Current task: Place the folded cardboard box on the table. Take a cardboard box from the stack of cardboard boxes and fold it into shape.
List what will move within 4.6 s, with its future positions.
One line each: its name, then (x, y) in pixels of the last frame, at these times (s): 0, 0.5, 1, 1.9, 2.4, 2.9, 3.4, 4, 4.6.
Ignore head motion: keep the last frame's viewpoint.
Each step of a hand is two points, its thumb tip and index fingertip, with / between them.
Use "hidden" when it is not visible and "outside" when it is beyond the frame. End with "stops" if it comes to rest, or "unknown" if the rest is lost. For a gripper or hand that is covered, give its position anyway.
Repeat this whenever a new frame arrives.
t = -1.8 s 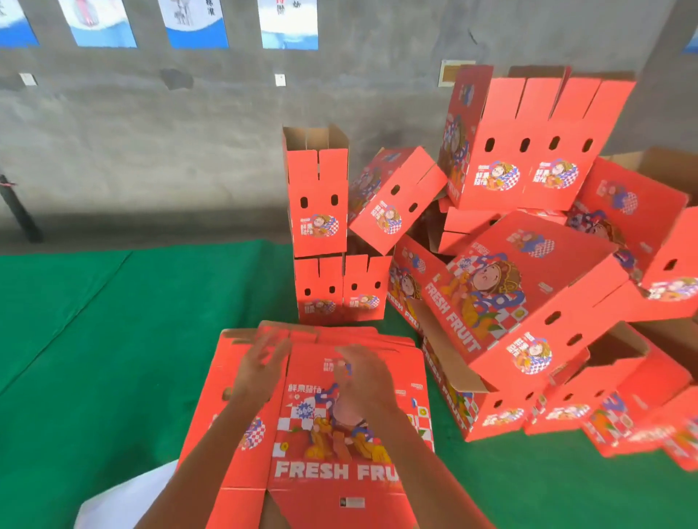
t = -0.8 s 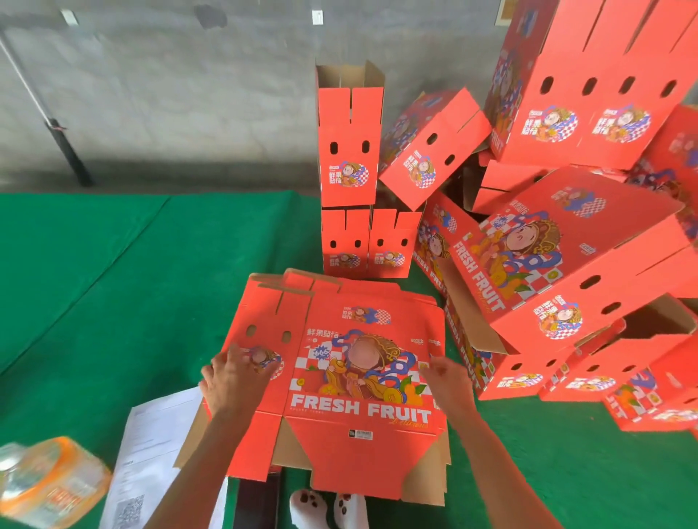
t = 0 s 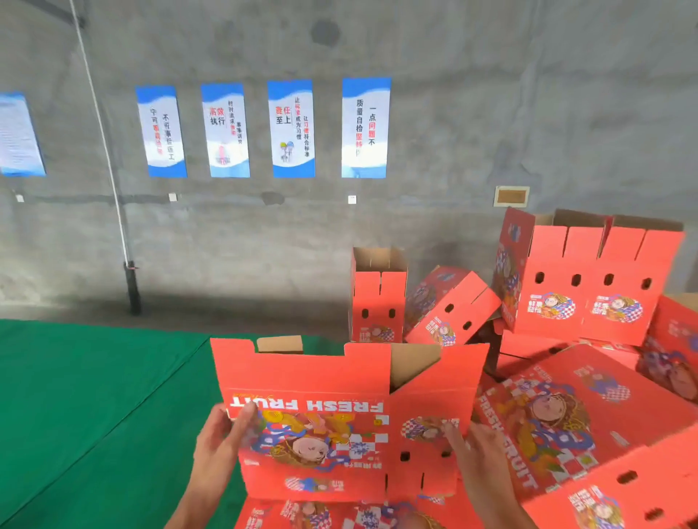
red fruit cardboard box: (347, 420) (362, 433) (374, 439) (368, 440) (373, 466) (374, 476) (332, 463) (303, 454) (252, 369)
left hand: (256, 409)/(251, 423) (311, 446)/(269, 381) (314, 384)/(304, 349) (327, 397)/(334, 346) (327, 395)/(337, 363) (361, 394)/(337, 367) (302, 363)/(280, 361) (248, 360)/(232, 379) (216, 395)/(216, 403)

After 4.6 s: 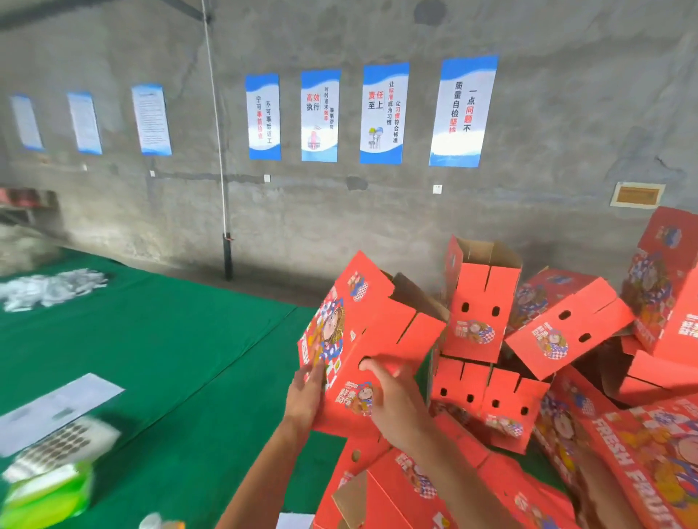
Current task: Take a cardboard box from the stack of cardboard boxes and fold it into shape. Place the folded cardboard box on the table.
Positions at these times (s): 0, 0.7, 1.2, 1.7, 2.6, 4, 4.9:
red fruit cardboard box: (365, 344) (275, 366) (300, 350) (290, 349) (321, 361) stops
red fruit cardboard box: (458, 485) (458, 485) (458, 485) (458, 485) outside (443, 451) (449, 444)
left hand: (327, 362)/(323, 369) (252, 385)/(278, 400) (286, 370)/(287, 370) (298, 385)/(280, 386) outside/(388, 471) (356, 395)/(351, 415) (383, 354)/(360, 329)
right hand: (380, 394)/(358, 365) (280, 445)/(267, 416) (290, 422)/(297, 387) (319, 409)/(314, 382) outside (588, 498)/(575, 486) (589, 408)/(579, 402)

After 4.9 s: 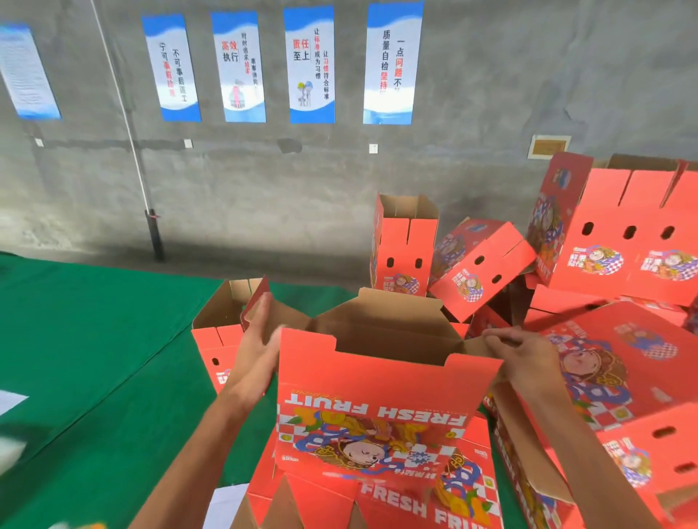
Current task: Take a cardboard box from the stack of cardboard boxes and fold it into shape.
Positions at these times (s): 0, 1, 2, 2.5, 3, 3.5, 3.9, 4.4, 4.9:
red fruit cardboard box: (376, 393) (375, 398) (378, 390) (380, 398) (373, 399) (352, 393) (332, 381) (333, 325) (271, 325)
left hand: (293, 317)/(273, 294) (314, 326)/(296, 268) (334, 330)/(352, 291) (369, 338)/(356, 308) (363, 324)/(336, 304) (342, 316)/(312, 306) (306, 306)/(286, 302) (299, 346)/(293, 325) (252, 362)/(248, 342)
right hand: (490, 341)/(483, 336) (460, 316)/(445, 310) (448, 311)/(432, 309) (405, 344)/(404, 320) (448, 311)/(449, 334) (432, 384)/(430, 395) (419, 388)/(403, 378) (333, 345)/(313, 311) (262, 353)/(251, 334)

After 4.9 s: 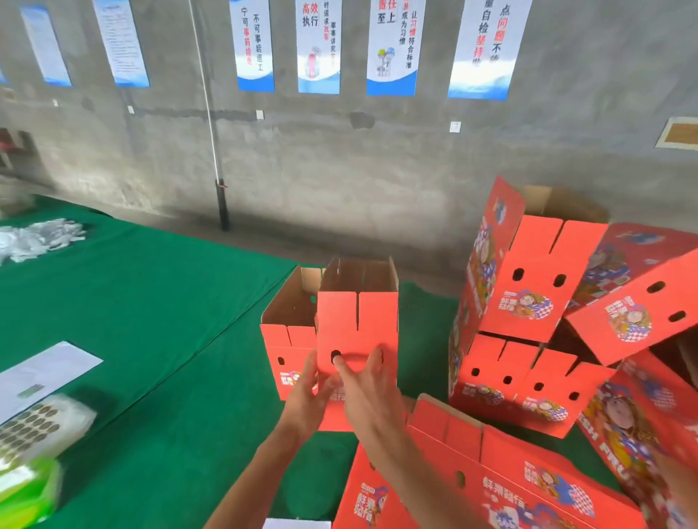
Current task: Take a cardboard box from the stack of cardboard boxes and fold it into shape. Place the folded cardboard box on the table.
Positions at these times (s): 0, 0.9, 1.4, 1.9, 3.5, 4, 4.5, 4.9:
red fruit cardboard box: (358, 338) (345, 322) (352, 335) stops
red fruit cardboard box: (491, 485) (491, 485) (491, 485) outside hidden outside outside outside
left hand: (333, 383)/(330, 355) (332, 360)/(324, 353) (411, 474)/(407, 446) outside/(395, 513) unknown
right hand: (350, 377)/(336, 349) (341, 395)/(335, 369) (479, 498)/(481, 475) outside unknown

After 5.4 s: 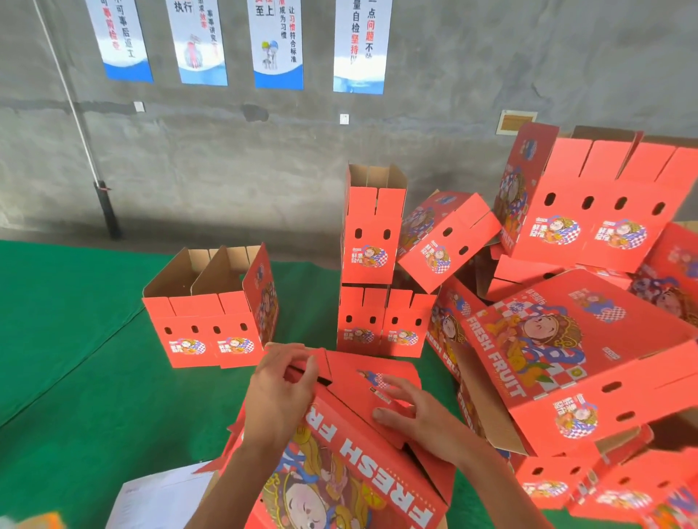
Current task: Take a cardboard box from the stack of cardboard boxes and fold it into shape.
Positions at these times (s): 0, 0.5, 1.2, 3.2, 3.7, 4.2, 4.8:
red fruit cardboard box: (344, 442) (343, 447) (324, 431) hidden hidden (307, 282) (307, 282)
red fruit cardboard box: hidden hidden (373, 459) (373, 459) (373, 459) (373, 459) (333, 444)
left hand: (311, 360)/(317, 361) (287, 353)/(300, 362) (253, 328)/(262, 333) unknown
right hand: (373, 415)/(374, 382) (406, 366)/(404, 400) (391, 406)/(387, 450) unknown

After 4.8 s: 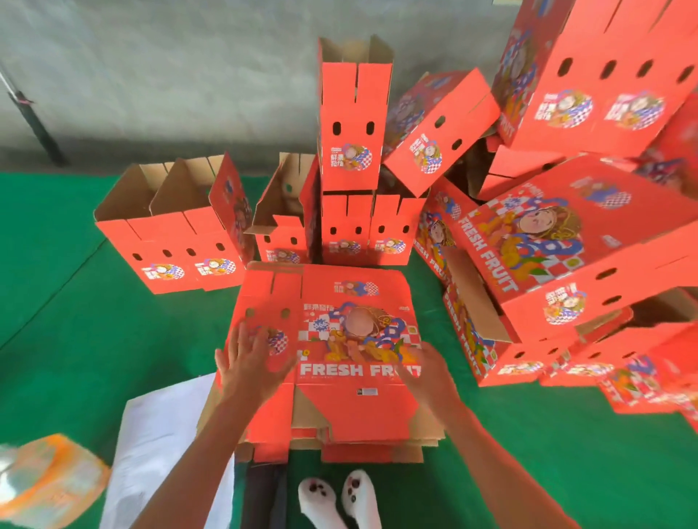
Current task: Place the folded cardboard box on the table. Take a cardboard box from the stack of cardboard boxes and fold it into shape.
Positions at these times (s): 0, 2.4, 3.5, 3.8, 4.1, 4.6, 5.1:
red fruit cardboard box: (327, 349) (335, 278) (340, 273) (335, 286) (333, 288) (333, 298) (334, 299)
left hand: (300, 352)/(268, 333) (263, 236)/(244, 204) (333, 248)/(306, 214) (316, 244)/(300, 226) (299, 243)/(294, 212) (306, 235)/(298, 221) (303, 239)/(277, 220)
right hand: (395, 363)/(405, 348) (448, 191)/(416, 206) (395, 242)/(407, 186) (391, 230)/(374, 226) (364, 244)/(378, 205) (390, 206)/(388, 210) (408, 276)/(405, 301)

